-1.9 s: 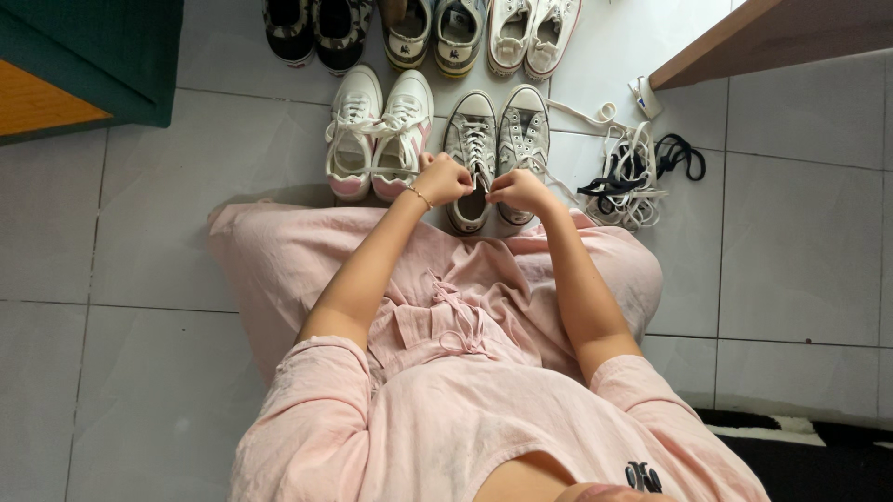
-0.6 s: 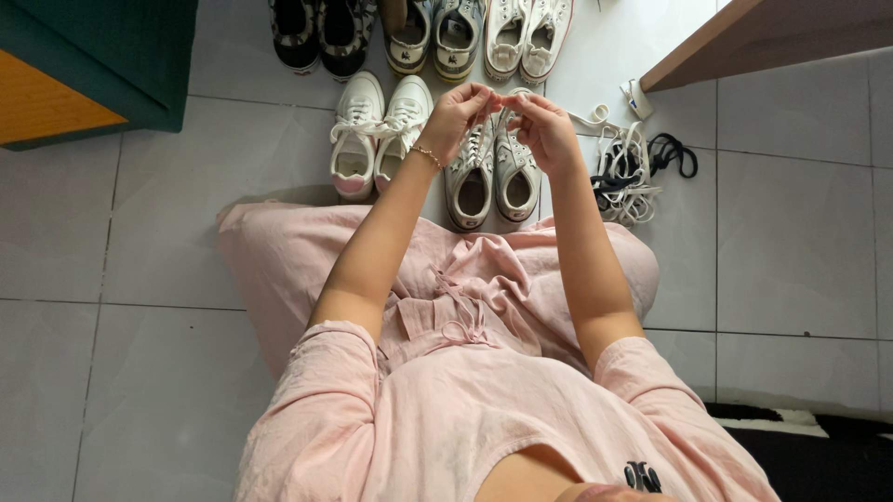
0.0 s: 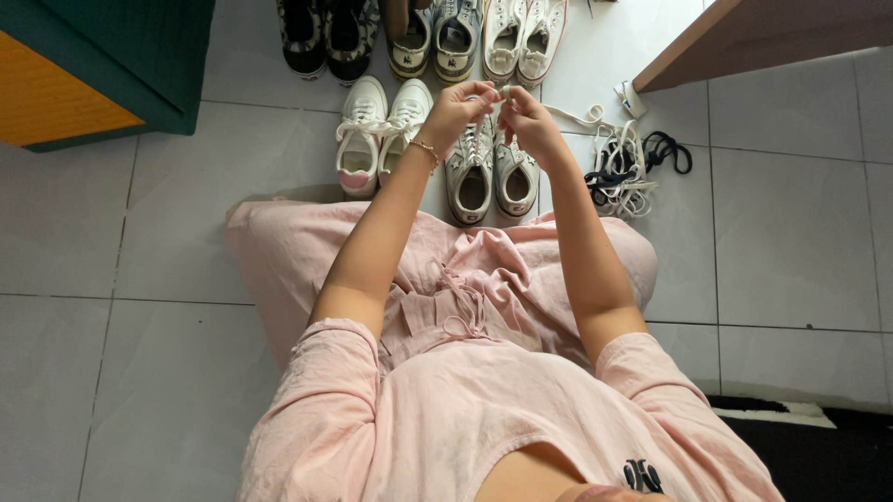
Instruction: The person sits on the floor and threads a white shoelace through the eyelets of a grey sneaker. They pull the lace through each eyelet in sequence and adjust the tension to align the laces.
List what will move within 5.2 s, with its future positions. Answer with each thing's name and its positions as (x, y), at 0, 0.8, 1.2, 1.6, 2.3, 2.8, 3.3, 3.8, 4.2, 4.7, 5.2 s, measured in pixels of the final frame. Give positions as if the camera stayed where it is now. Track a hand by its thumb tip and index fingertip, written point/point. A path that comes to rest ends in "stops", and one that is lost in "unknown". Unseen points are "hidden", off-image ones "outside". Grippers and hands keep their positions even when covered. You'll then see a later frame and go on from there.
white sneaker shoelace: (486, 119) (483, 151) (480, 146) (481, 154) (476, 156) (476, 141) (480, 135) (486, 135) (488, 136) (487, 144) (478, 139)
left hand: (488, 93)/(494, 95) (475, 176)/(483, 156) (482, 167)/(476, 164) (474, 167)/(472, 165) (457, 155)/(456, 159) (466, 117)/(478, 128) (484, 126)/(489, 121) (480, 131)/(492, 115) (486, 129)/(488, 116) (490, 133)/(492, 129) (471, 124)/(474, 119)
right hand: (505, 111)/(498, 105) (492, 172)/(492, 162) (489, 158)/(487, 156) (495, 163)/(490, 158) (511, 165)/(500, 161) (480, 145)/(485, 130) (483, 143)/(486, 117) (482, 148)/(491, 110) (482, 146)/(490, 111) (480, 145)/(484, 115) (481, 153)/(492, 131)

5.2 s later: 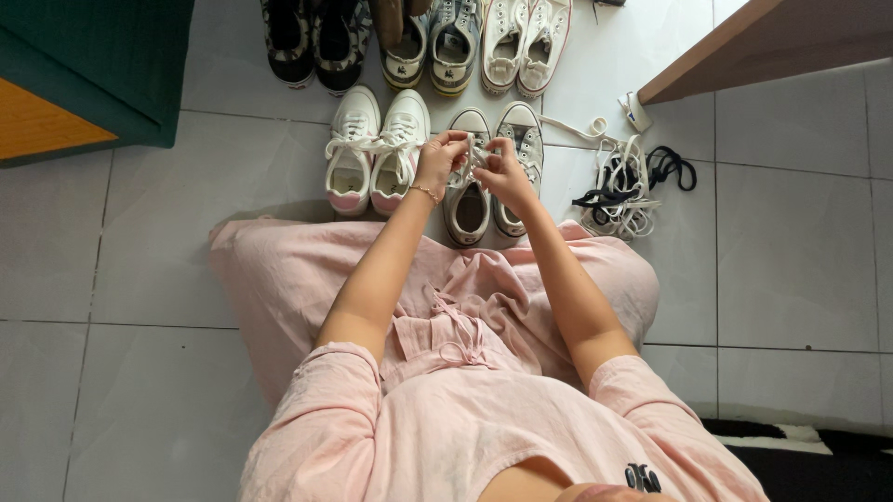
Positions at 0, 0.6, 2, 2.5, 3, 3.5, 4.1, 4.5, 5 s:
white sneaker shoelace: (473, 158) (469, 160) (469, 172) (469, 174) (467, 169) (468, 166) (474, 178) (471, 158) (470, 157)
left hand: (466, 143)/(469, 137) (469, 154)/(462, 165) (422, 163)/(424, 165) (417, 164)/(419, 164) (429, 135)/(432, 136) (450, 147)/(451, 141) (468, 177)/(455, 189) (456, 156)/(457, 158) (464, 137)/(465, 123)
right hand: (477, 172)/(487, 150) (475, 171)/(474, 163) (518, 174)/(520, 181) (522, 177)/(525, 184) (506, 144)/(510, 148) (485, 140)/(485, 130) (485, 177)/(491, 184) (487, 147)/(486, 149) (478, 146)/(478, 145)

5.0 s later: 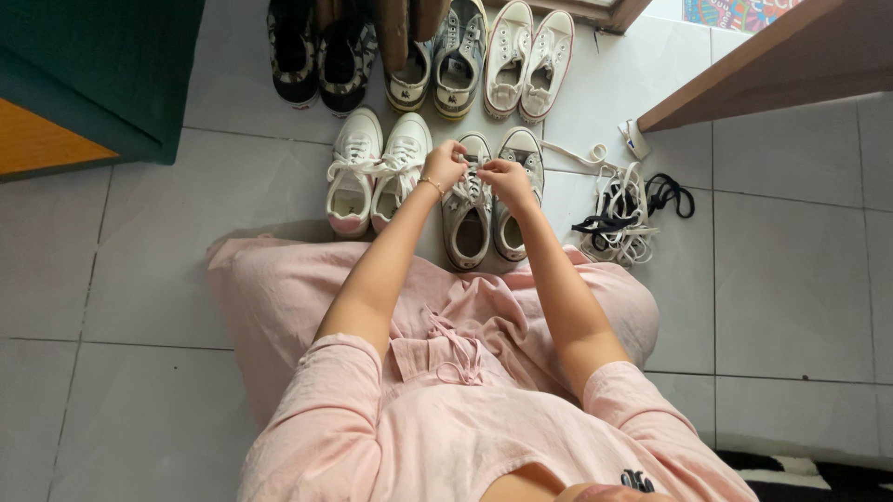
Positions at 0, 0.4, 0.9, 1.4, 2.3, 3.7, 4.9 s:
white shoelace: hidden hidden hidden hidden (643, 205) (661, 211) (510, 219)
left hand: (466, 165)/(466, 152) (471, 163)/(471, 154) (459, 239)/(443, 225) (442, 222)/(444, 220) (556, 215)/(559, 209) (657, 195)/(656, 201) (471, 172)/(471, 182)
right hand: (479, 174)/(480, 173) (499, 174)/(497, 171) (477, 231)/(485, 218) (473, 216)/(472, 206) (671, 212)/(668, 212) (677, 189)/(668, 197) (551, 167)/(548, 181)

